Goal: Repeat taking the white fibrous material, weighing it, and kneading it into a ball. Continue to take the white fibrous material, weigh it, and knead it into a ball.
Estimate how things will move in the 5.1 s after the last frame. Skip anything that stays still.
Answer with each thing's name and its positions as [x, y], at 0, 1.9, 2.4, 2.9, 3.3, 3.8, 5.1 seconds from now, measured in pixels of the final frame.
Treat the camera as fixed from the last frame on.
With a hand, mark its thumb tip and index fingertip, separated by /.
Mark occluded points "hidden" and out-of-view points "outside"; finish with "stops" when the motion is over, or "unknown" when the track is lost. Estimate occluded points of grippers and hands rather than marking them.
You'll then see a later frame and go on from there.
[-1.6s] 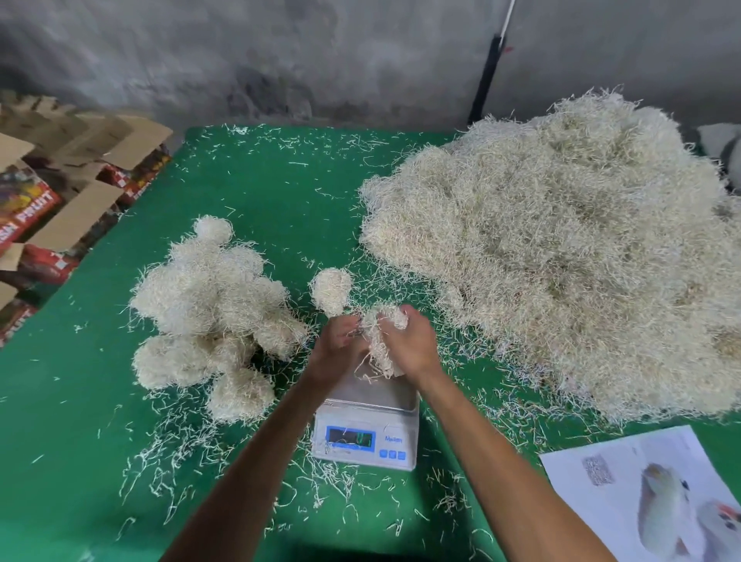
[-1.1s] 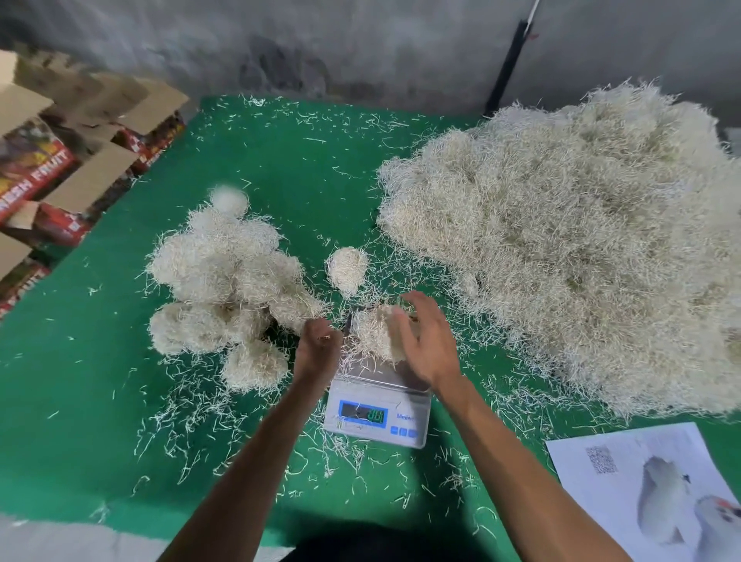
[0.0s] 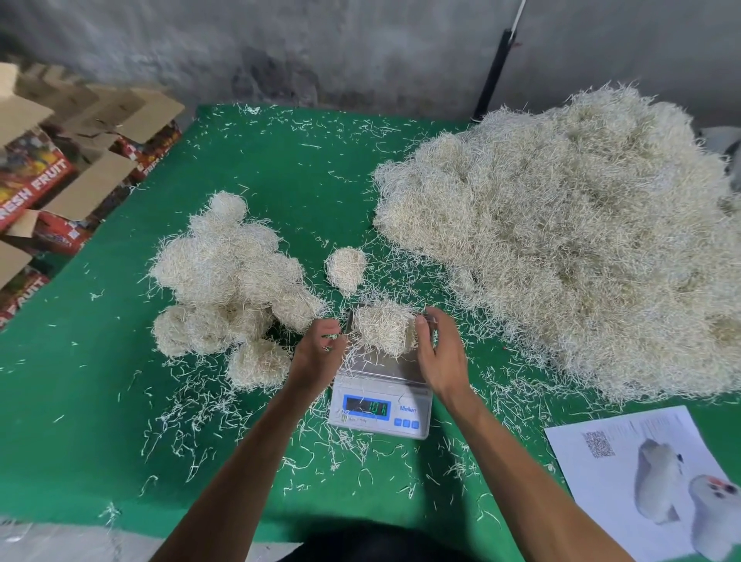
white fiber ball: [383, 328] hidden [201, 366] [196, 353] [199, 369] stops
right hand: [419, 316]/[429, 306] [185, 329]/[179, 325] [176, 368]/[191, 364] [229, 337]/[228, 315] [396, 266]/[410, 246] [470, 204]/[486, 187] [461, 55]/[471, 66]

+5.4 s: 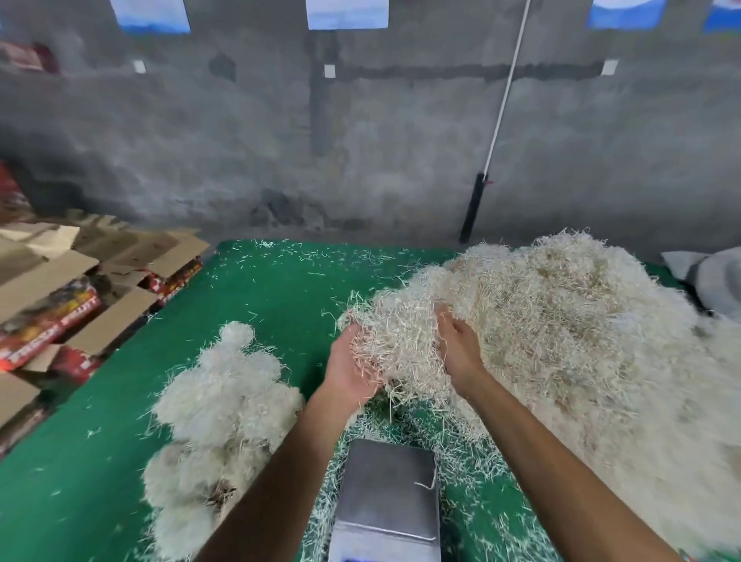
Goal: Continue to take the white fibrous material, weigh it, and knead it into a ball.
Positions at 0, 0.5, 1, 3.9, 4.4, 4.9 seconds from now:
white fiber ball: [402, 340] [398, 428] [389, 475] [350, 407] [352, 412] [337, 430]
left hand: [367, 325]/[364, 339] [385, 440]/[376, 414] [368, 473]/[334, 460] unknown
right hand: [439, 305]/[436, 322] [409, 407]/[425, 399] [409, 436]/[409, 450] [355, 414]/[349, 393] [342, 409]/[339, 390] [310, 449]/[320, 410]

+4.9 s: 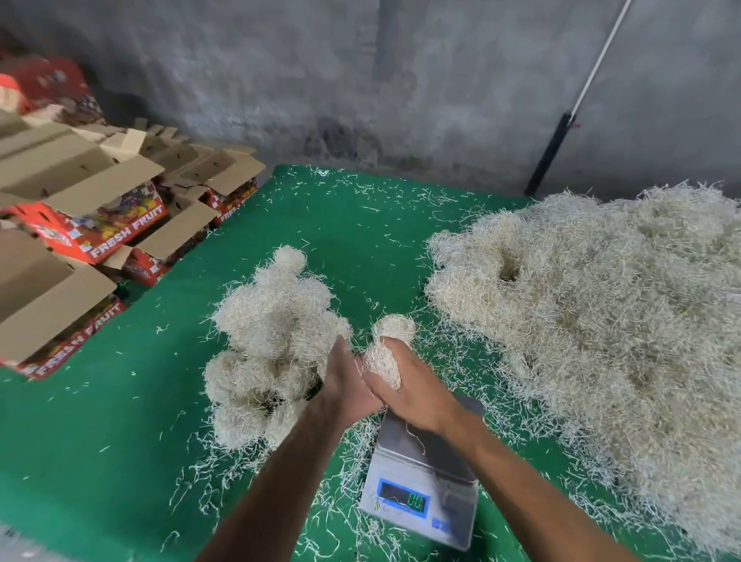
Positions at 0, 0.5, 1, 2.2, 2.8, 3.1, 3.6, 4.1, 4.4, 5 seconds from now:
white fiber ball: [382, 364] [343, 298] [367, 275] stops
loose white fiber clump: hidden hidden hidden [438, 255] [421, 342] [434, 371] [436, 407] [433, 421] stops
left hand: [367, 343]/[374, 354] [310, 338]/[344, 341] [445, 321]/[452, 327] [420, 245]/[423, 254] [411, 329]/[402, 326] [394, 372]/[397, 357] [394, 381]/[398, 378] [403, 420]/[394, 394] [412, 391]/[407, 377] [400, 388]/[401, 389]
right hand: [365, 376]/[376, 341] [359, 285]/[385, 262] [473, 313]/[483, 297] [464, 256]/[466, 249] [426, 317]/[449, 314] [444, 349]/[487, 325] [474, 379]/[471, 373] [476, 398]/[473, 418] [474, 388]/[484, 383] [468, 384]/[485, 371]

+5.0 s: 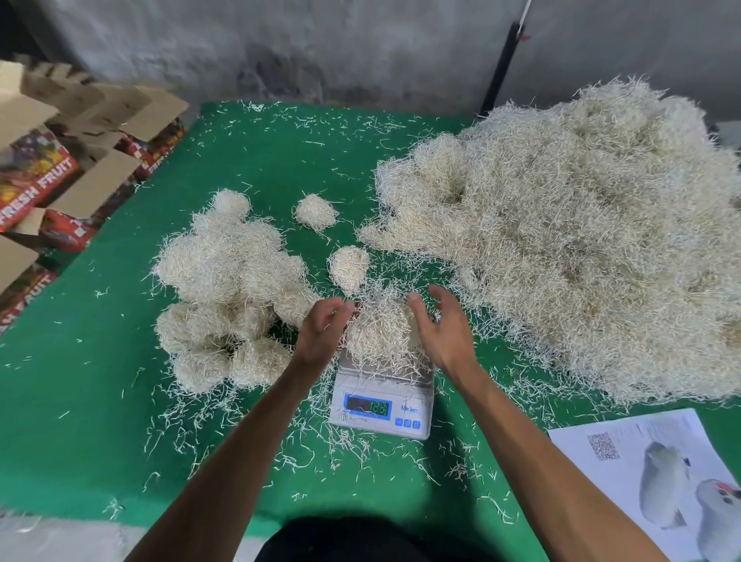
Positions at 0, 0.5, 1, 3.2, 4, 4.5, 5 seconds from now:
loose white fiber clump: [383, 333] [383, 333] [388, 323] [308, 283] [330, 309] [372, 301] [383, 324]
white fiber tuft: hidden hidden hidden [409, 337] [484, 277] [481, 287] hidden
left hand: [350, 308]/[353, 310] [364, 288]/[330, 292] [399, 293]/[370, 305] [304, 285]/[295, 279] [325, 285]/[311, 304] [363, 277]/[376, 294] [364, 300]/[355, 318]
right hand: [412, 293]/[431, 283] [446, 299]/[434, 311] [402, 332]/[407, 304] [387, 314]/[396, 327] [504, 236]/[529, 248] [510, 284]/[508, 285] [420, 318]/[417, 320]

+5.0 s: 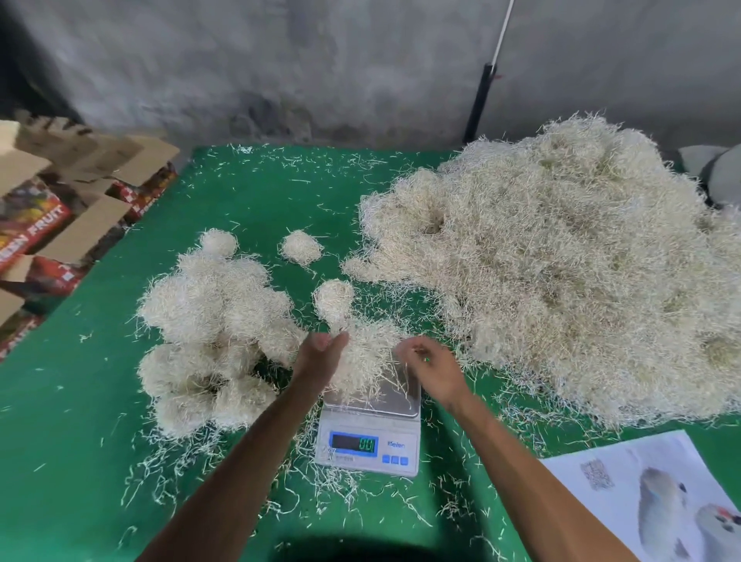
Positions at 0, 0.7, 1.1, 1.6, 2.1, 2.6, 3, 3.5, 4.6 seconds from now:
wispy white fiber tuft: hidden hidden hidden hidden [477, 353] [462, 355] [417, 318] [400, 318] [408, 269]
left hand: [345, 334]/[336, 352] [328, 339]/[323, 346] [327, 345]/[315, 345] [362, 349]/[341, 327] [376, 342]/[352, 330] [368, 325]/[353, 316] [405, 326]/[395, 299] [384, 317]/[381, 308] [400, 285]/[391, 267]
right hand: [401, 349]/[399, 351] [410, 343]/[420, 338] [411, 353]/[416, 347] [429, 362]/[435, 356] [467, 375]/[474, 360] [462, 365]/[471, 356] [421, 317]/[421, 321] [407, 318]/[407, 320] [424, 258]/[422, 269]

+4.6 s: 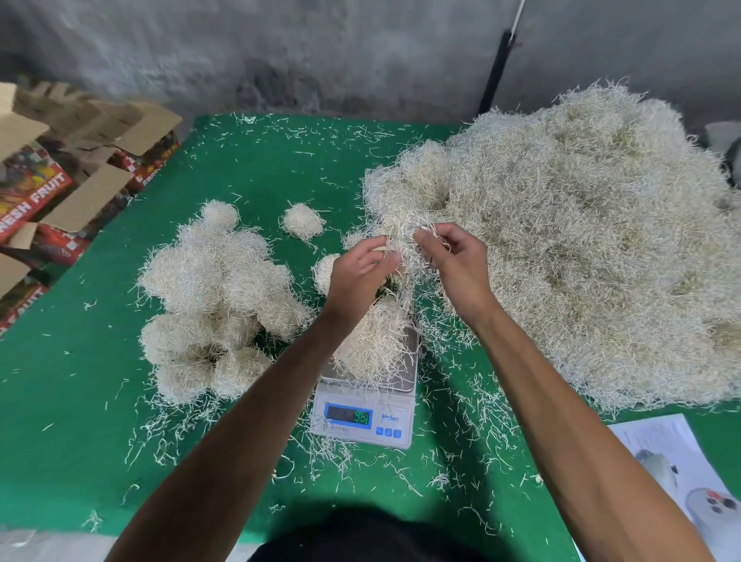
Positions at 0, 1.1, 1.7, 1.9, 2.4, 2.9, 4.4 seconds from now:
wispy white fiber tuft: [405, 243] [399, 243] [414, 229] [403, 229] [396, 229] [383, 248] hidden
left hand: [397, 259]/[388, 241] [325, 285]/[328, 308] [327, 307]/[330, 298] [385, 281]/[374, 251] [377, 282]/[376, 286] [352, 287]/[345, 291] [322, 301]/[325, 301]
right hand: [421, 232]/[419, 243] [429, 233]/[427, 244] [439, 221]/[435, 233] [424, 217]/[423, 232] [415, 209]/[412, 211] [402, 234]/[398, 238] [406, 307]/[416, 294]

